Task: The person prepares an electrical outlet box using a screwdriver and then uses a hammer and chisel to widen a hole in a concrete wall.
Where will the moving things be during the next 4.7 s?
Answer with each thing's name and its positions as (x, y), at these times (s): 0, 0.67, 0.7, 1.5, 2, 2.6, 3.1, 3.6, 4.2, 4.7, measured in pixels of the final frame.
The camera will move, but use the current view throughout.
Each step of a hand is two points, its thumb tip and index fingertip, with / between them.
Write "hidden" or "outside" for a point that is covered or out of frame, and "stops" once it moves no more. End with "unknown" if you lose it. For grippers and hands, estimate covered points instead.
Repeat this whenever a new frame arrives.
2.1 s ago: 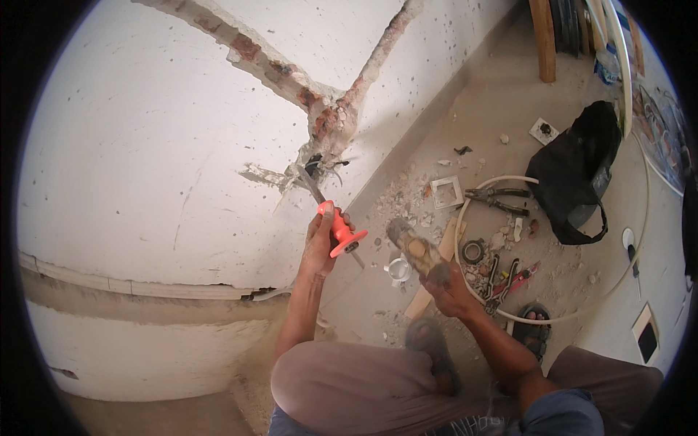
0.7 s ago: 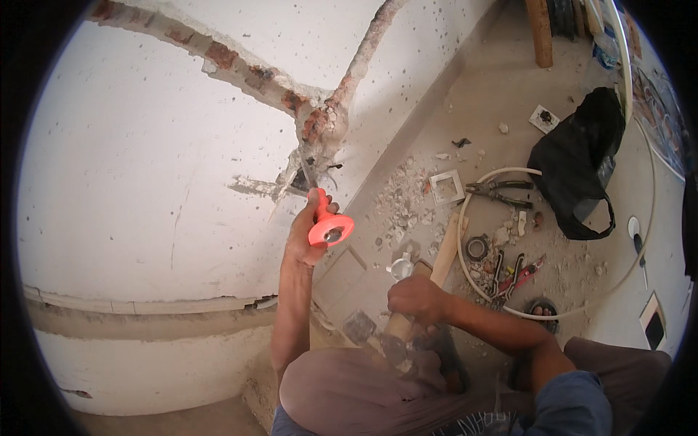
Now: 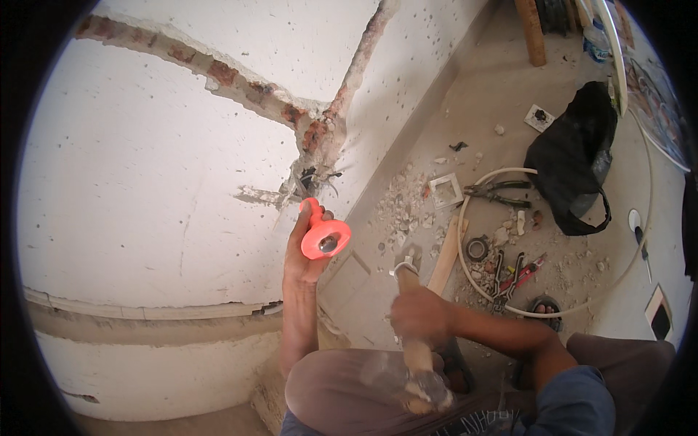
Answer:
chisel with orange-red handle guard: (315, 217) (311, 213) (314, 212) (285, 218) (319, 209) (308, 199) (321, 192) (315, 188) (335, 207) (303, 200)
hammer with wooden handle: (419, 355) (390, 347) (393, 337) (366, 285) (408, 280) (389, 286) (381, 291) (373, 275) (425, 266) (364, 247)
left hand: (305, 202)/(318, 205) (298, 199)/(310, 202) (300, 198)/(312, 200) (282, 209)/(298, 216) (311, 193)/(324, 196) (294, 182)/(308, 186) (305, 176)/(320, 181) (306, 173)/(317, 176) (321, 196)/(337, 198) (298, 194)/(308, 192)
right hand: (401, 343)/(396, 315) (376, 334)/(379, 313) (373, 318)/(377, 297) (365, 299)/(373, 279) (401, 299)/(400, 281) (376, 303)/(377, 283) (377, 313)/(380, 285) (373, 287)/(377, 265) (413, 281)/(409, 260) (369, 274)/(379, 255)

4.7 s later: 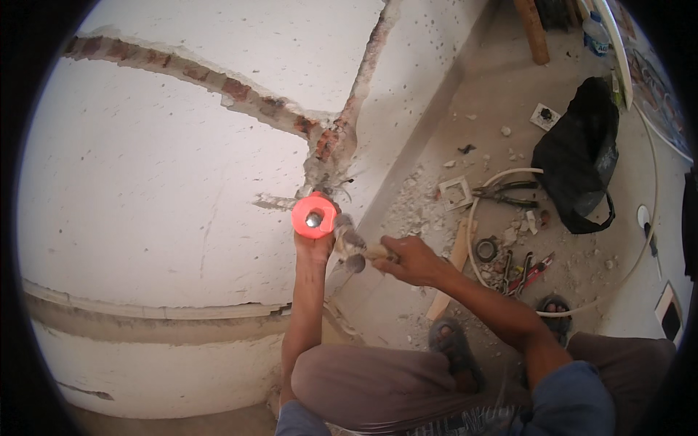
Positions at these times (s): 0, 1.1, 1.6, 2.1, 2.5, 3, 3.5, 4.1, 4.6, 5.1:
chisel with orange-red handle guard: (315, 209) (325, 211) (319, 212) (318, 237) (329, 223) (343, 216) (345, 202) (333, 193) (356, 180) (336, 181)
hammer with wooden handle: (374, 252) (391, 299) (381, 292) (391, 287) (393, 292) (411, 297) (444, 329) (408, 243) (465, 220) (474, 267)
left hand: (311, 204)/(320, 202) (314, 204)/(322, 204) (309, 203)/(319, 206) (310, 229)/(324, 241) (326, 211)/(339, 218) (333, 207)/(347, 211) (324, 190)/(334, 192) (320, 181)/(328, 186) (342, 168)/(351, 175) (320, 167)/(330, 173)
right hand: (378, 278)/(388, 260) (384, 315)/(386, 285) (379, 308)/(383, 281) (386, 302)/(389, 282) (391, 307)/(393, 284) (403, 312)/(401, 291) (400, 302)/(404, 283) (404, 258)/(405, 246) (466, 234)/(454, 237) (437, 272)/(443, 266)

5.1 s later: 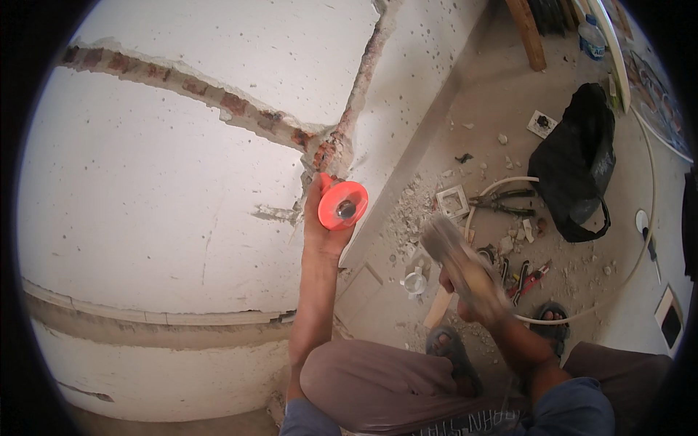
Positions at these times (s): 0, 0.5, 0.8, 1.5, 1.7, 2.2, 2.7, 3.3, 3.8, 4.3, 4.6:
chisel with orange-red handle guard: (332, 191) (333, 175) (331, 175) (336, 192) (348, 191) (346, 189) (337, 193) (343, 185) (324, 192) (316, 193) (313, 187)
hammer with wooden handle: (466, 275) (444, 296) (449, 301) (426, 251) (442, 238) (476, 258) (420, 253) (445, 275) (404, 253) (368, 242) (366, 234)
left hand: (316, 177)/(326, 182) (316, 167)/(326, 169) (315, 165)/(326, 167) (337, 179)/(346, 184) (341, 179)/(351, 184) (343, 176)/(351, 183) (336, 174)/(349, 181) (333, 172)/(346, 176) (320, 171)/(331, 172) (316, 176)/(326, 177) (313, 172)/(323, 171)
right hand: (429, 279)/(436, 273) (395, 268)/(391, 255) (384, 265)/(385, 250) (419, 265)/(403, 246) (450, 259)/(429, 259) (493, 280)/(446, 257) (421, 268)/(406, 250) (400, 256)/(403, 254) (393, 262)/(390, 249) (373, 263)/(381, 246) (373, 275)/(382, 252)

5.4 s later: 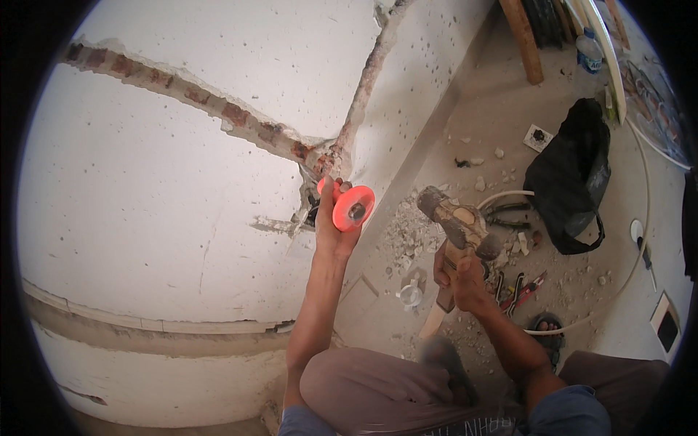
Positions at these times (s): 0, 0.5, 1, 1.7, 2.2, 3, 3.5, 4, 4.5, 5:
chisel with orange-red handle guard: (338, 195) (331, 191) (352, 214) (377, 307) (363, 332) stops
hammer with wooden handle: (456, 245) (404, 259) (424, 296) (491, 246) (474, 251) (525, 282) stops
round white junction box: (410, 295) (410, 295) (410, 295) (410, 295) (410, 295) (410, 295) (410, 295) (406, 292) (351, 176) (334, 180)
left hand: (326, 179)/(338, 182) (321, 169)/(334, 172) (357, 195)/(366, 197) (390, 308)/(384, 303) (362, 295)/(363, 294) (350, 280)/(352, 275) (362, 336)/(363, 329) (311, 311)/(318, 306) (445, 416)/(462, 388) (467, 374)/(474, 353)
right hand: (464, 261)/(438, 263) (392, 241)/(385, 223) (424, 280)/(420, 261) (501, 246)/(512, 229) (491, 232)/(494, 221) (466, 249)/(469, 242) (476, 248)/(475, 239) (419, 293)/(413, 291) (371, 191)/(368, 185) (348, 191)/(349, 181)

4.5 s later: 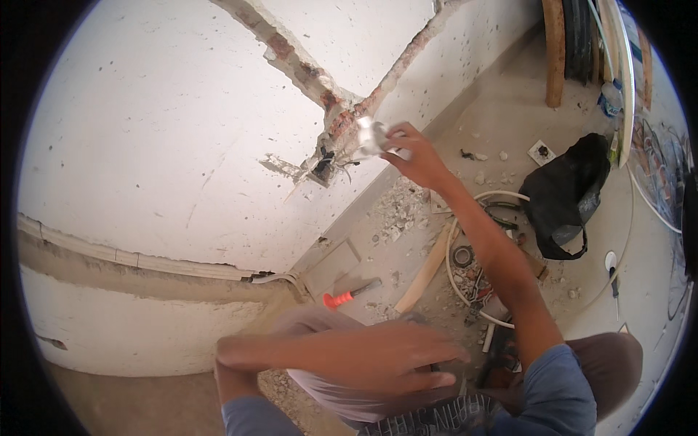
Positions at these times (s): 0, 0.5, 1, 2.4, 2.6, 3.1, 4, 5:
round white junction box: (371, 136) (346, 138) (342, 141) (338, 141) stops
left hand: (444, 377)/(459, 352) (457, 343)/(465, 324) (453, 344)/(465, 324) (454, 341)/(465, 320) (458, 341)/(466, 321) (465, 343)/(470, 323) (467, 349)/(470, 328) (468, 341)/(470, 322)
right hand: (386, 155)/(384, 149) (356, 151)/(359, 143) (354, 150)/(347, 124) (343, 129)/(343, 126) (346, 126)/(343, 124) (350, 132)/(350, 126) (354, 134)/(352, 125) (347, 138)/(345, 123)

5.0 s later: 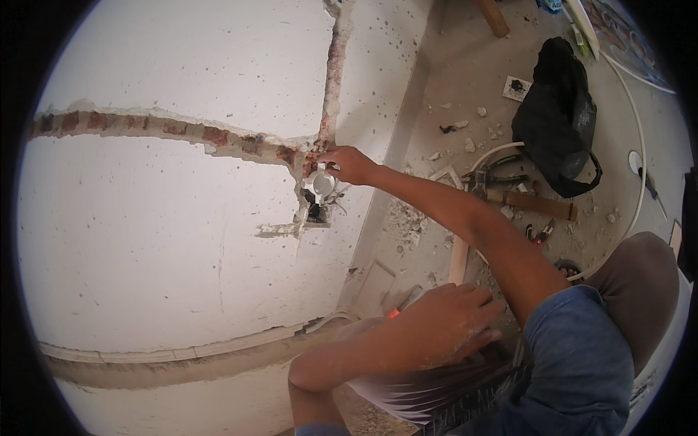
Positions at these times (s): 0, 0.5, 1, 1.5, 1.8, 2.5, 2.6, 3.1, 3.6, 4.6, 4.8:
round white junction box: (322, 183) (324, 182) (319, 166) (322, 160) (323, 161) (320, 163) (320, 162) (322, 172) (322, 174) (388, 206) (390, 213)
left hand: (495, 335)/(493, 313) (497, 333)/(497, 310) (498, 330)/(484, 317) (502, 328)/(489, 316) (501, 338)/(489, 323) outside outside (439, 424)/(473, 430) (478, 389)/(513, 377) (494, 372)/(505, 352) (494, 362)/(500, 341)
right hand: (327, 173)/(319, 161) (328, 173)/(314, 160) (328, 155)/(322, 144) (329, 151)/(325, 138) (329, 151)/(324, 139) (326, 155)/(324, 144) (326, 154)/(324, 143) (333, 167)/(323, 157) (333, 173)/(321, 167) (391, 198)/(392, 189) (399, 206)/(401, 198)

